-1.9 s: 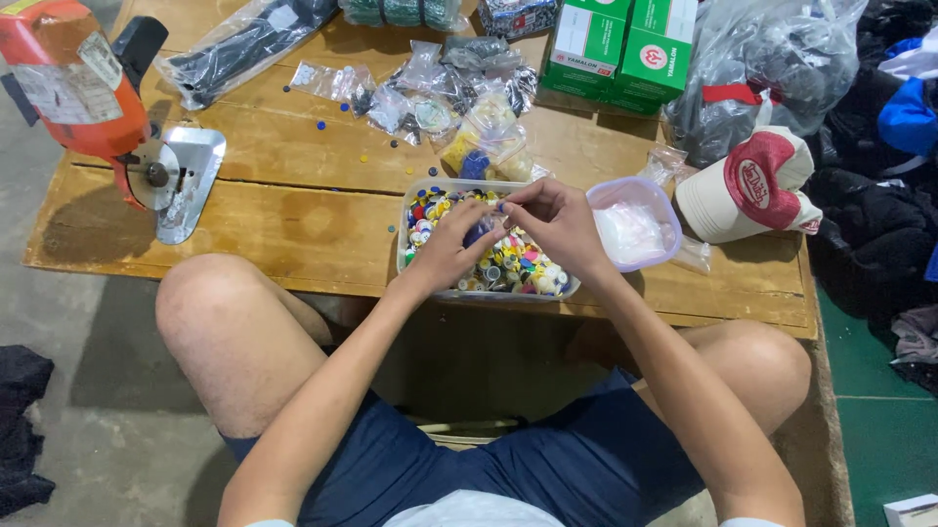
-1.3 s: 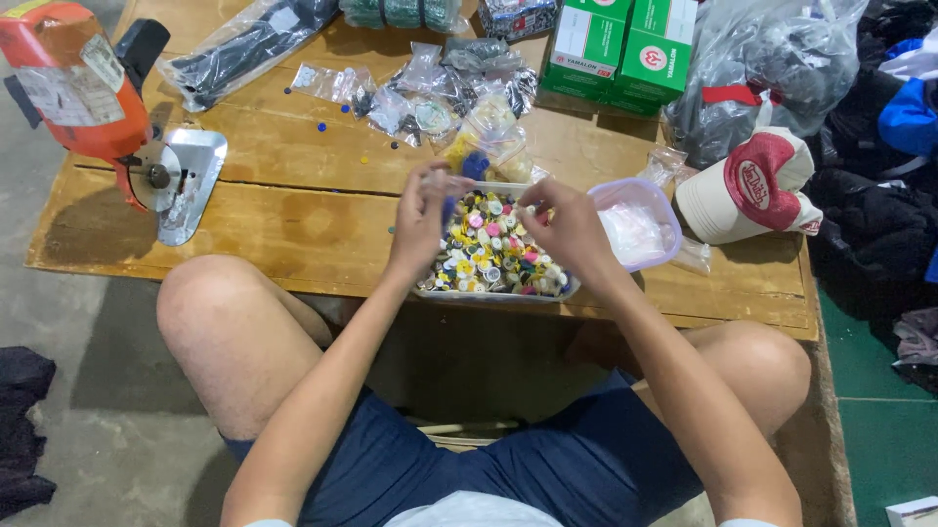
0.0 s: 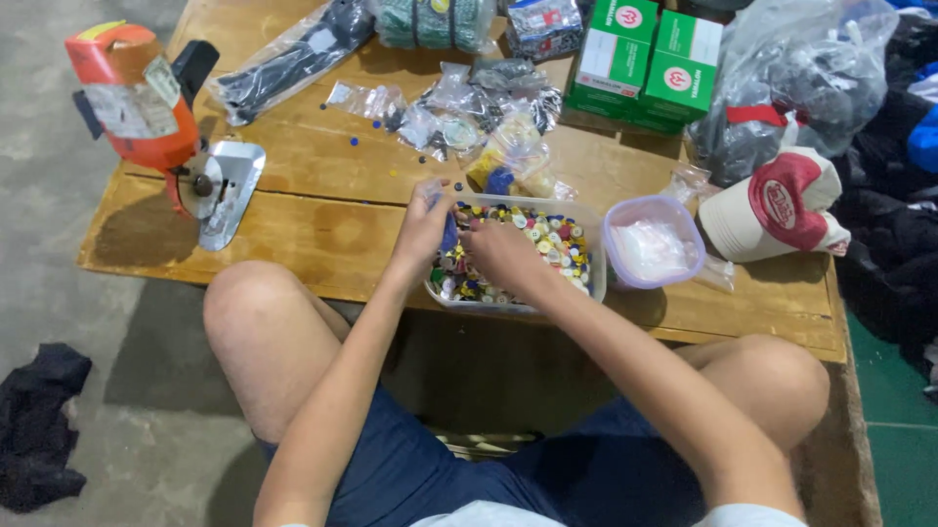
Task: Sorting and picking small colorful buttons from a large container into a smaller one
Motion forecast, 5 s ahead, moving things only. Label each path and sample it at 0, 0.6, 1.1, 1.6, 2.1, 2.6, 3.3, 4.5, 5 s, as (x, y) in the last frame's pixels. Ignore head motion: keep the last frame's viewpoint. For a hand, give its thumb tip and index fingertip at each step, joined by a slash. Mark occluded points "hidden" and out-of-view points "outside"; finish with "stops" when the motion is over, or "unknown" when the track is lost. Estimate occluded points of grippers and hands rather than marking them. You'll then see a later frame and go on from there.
small clear plastic bag of blue buttons: (444, 220) (493, 253) (495, 251) (496, 252) (494, 248) (487, 242) (486, 240) (487, 244) (501, 243)
left hand: (454, 196)/(448, 182) (510, 265)/(507, 248) (508, 259)/(509, 245) (509, 258)/(516, 240) (504, 256)/(506, 248) (501, 249)/(503, 243) (510, 237)/(514, 228) (502, 259)/(504, 217) (513, 261)/(515, 216)
right hand: (470, 260)/(468, 249) (533, 260)/(518, 245) (536, 260)/(518, 238) (539, 245)/(529, 234) (539, 242)/(529, 237) (528, 257)/(527, 250) (514, 240)/(513, 229) (491, 261)/(485, 236) (515, 239)/(521, 237)

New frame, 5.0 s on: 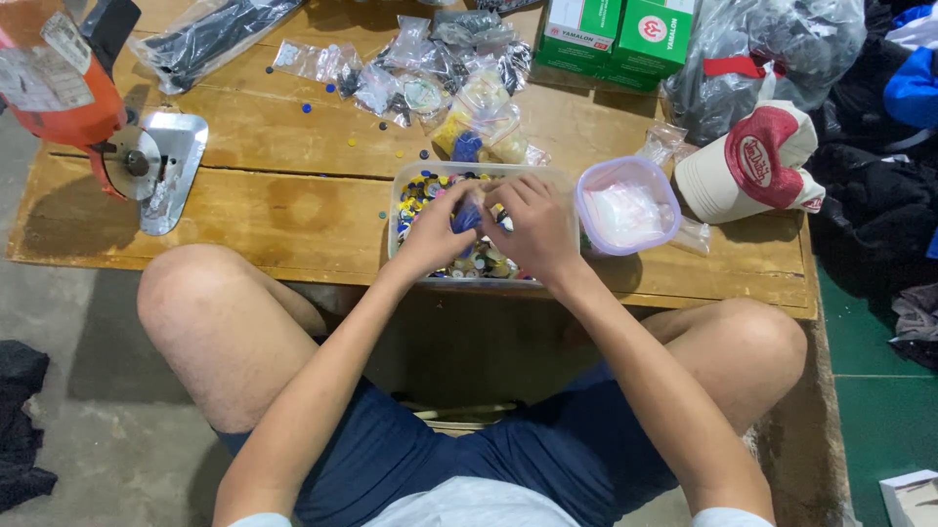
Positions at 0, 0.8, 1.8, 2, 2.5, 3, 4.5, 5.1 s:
small clear plastic bag of blue buttons: (467, 214) (480, 204) (485, 192) (476, 202) (450, 171) (453, 184) (464, 217) (463, 222)
left hand: (481, 233)/(482, 184) (488, 221)/(489, 204) (492, 193)/(501, 170) (487, 188)/(496, 173) (467, 174)/(456, 178) (471, 189)/(456, 182) (478, 231)/(479, 210) (472, 240)/(478, 211)
right hand: (482, 209)/(487, 207) (495, 191)/(508, 191) (498, 188)/(496, 186) (501, 189)/(499, 182) (492, 205)/(508, 181) (484, 218)/(476, 196) (498, 231)/(509, 222) (488, 233)/(482, 231)

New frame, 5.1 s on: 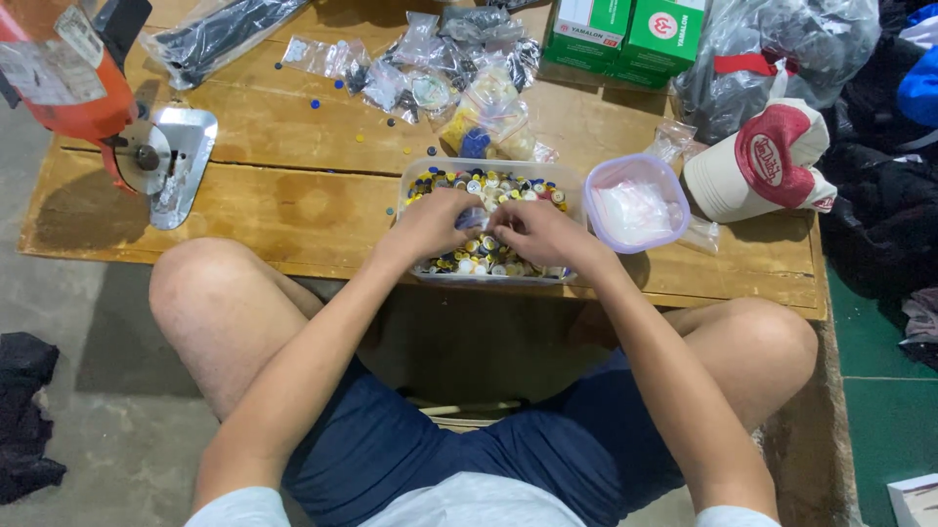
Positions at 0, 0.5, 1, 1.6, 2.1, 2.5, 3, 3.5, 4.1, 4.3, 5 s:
small clear plastic bag of blue buttons: (471, 218) (463, 210) (465, 211) (466, 203) (459, 197) (460, 201) (462, 207) (457, 186) (467, 197) (473, 206) (460, 205)
left hand: (479, 236)/(485, 207) (476, 224)/(474, 202) (478, 228)/(474, 201) (482, 214)/(484, 201) (477, 207)/(476, 203) (483, 220)/(482, 212) (484, 230)/(482, 222) (489, 207)/(483, 194) (494, 214)/(492, 204) (505, 231)/(501, 213) (474, 218)/(470, 212)
right hand: (495, 229)/(489, 227) (529, 204)/(523, 205) (523, 210)/(514, 209) (508, 211)/(498, 199) (545, 231)/(541, 230) (537, 238)/(535, 236) (536, 239)/(535, 240) (501, 203)/(499, 197) (502, 183)/(500, 174) (482, 197)/(486, 184) (484, 224)/(479, 224)

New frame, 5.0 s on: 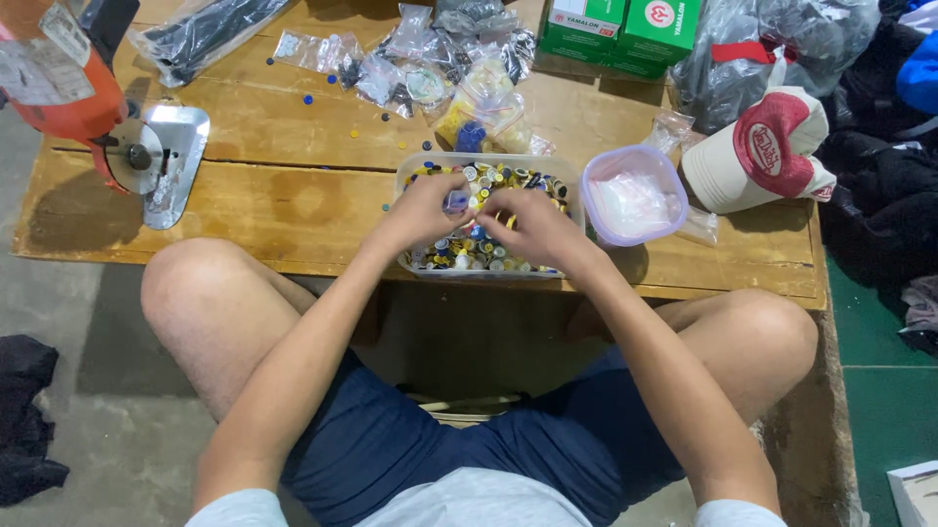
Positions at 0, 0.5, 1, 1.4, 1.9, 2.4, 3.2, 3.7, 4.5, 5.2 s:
small clear plastic bag of blue buttons: (456, 201) (452, 201) (459, 204) (465, 209) (461, 193) (461, 199) (464, 199) (472, 230) (475, 225) (459, 201)
small blue button: hidden hidden hidden (494, 221) (492, 196) (485, 185) hidden hidden hidden hidden
left hand: (470, 214)/(466, 208) (463, 207)/(463, 194) (474, 213)/(474, 200) (483, 220)/(484, 209) (485, 212)/(486, 200) (485, 217)/(482, 205) (490, 211)/(475, 208) (490, 245)/(493, 231) (491, 245)/(491, 225) (482, 221)/(484, 202)
right hand: (480, 219)/(476, 219) (515, 215)/(511, 216) (513, 221)/(513, 223) (498, 220)/(495, 211) (499, 202)/(489, 193) (488, 187)/(486, 178) (514, 200)/(510, 193) (537, 252)/(531, 247) (511, 235)/(499, 227) (499, 225)/(484, 205)

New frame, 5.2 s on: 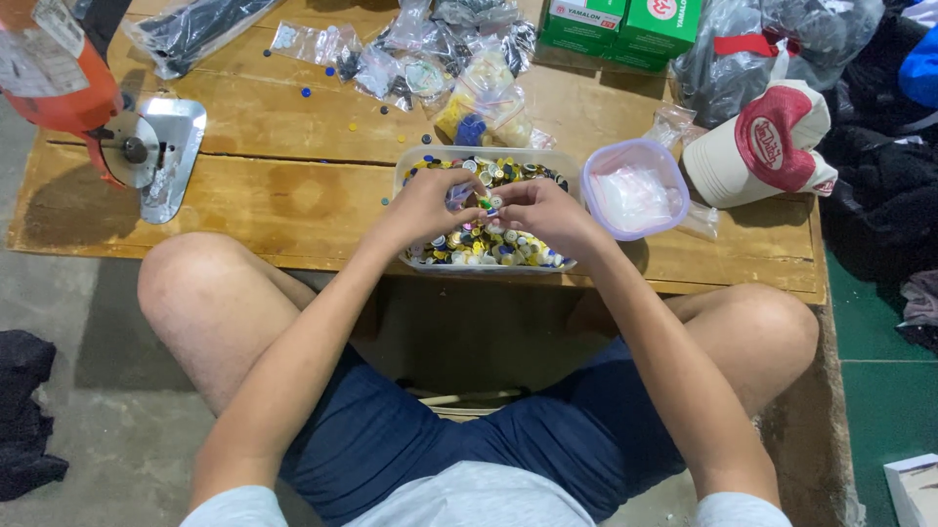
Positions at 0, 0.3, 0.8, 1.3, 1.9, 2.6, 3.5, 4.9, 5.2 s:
small clear plastic bag of blue buttons: (459, 195) (457, 191) (455, 188) (453, 182) (457, 185) (469, 202) (453, 217) (468, 197) (472, 199)
left hand: (482, 214)/(484, 195) (482, 212)/(482, 192) (483, 205)/(484, 187) (486, 197)/(485, 178) (480, 194)/(485, 184) (480, 208)/(496, 196) (487, 192)/(487, 184) (497, 205)/(500, 178) (505, 210)/(510, 188)
right hand: (499, 219)/(484, 199) (491, 212)/(481, 194) (491, 197)/(491, 187) (490, 197)/(494, 181) (504, 206)/(498, 176) (501, 201)/(498, 170) (498, 191)/(480, 175) (496, 190)/(490, 176) (488, 197)/(477, 183)

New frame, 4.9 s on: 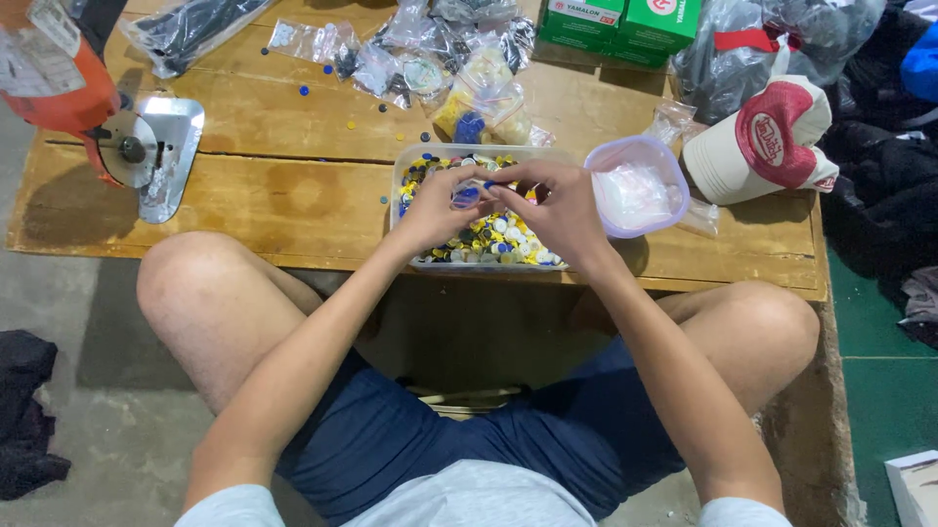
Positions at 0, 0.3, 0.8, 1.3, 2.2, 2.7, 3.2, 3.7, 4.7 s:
small clear plastic bag of blue buttons: (467, 195) (471, 196) (466, 201) (426, 154) (446, 166) (443, 152) (445, 171) (453, 179) (458, 179)
left hand: (496, 202)/(499, 175) (504, 208)/(509, 186) (491, 219)/(508, 192) (464, 144)/(443, 147) (473, 158)/(467, 162) (465, 136)/(466, 146) (459, 168)/(447, 151) (460, 182)/(456, 176) (479, 188)/(473, 172)
right hand: (494, 188)/(488, 174) (487, 195)/(476, 181) (478, 200)/(474, 180) (483, 214)/(499, 173) (517, 229)/(508, 217) (435, 248)/(434, 253) (491, 218)/(490, 213) (503, 194)/(494, 177) (495, 189)/(479, 178)

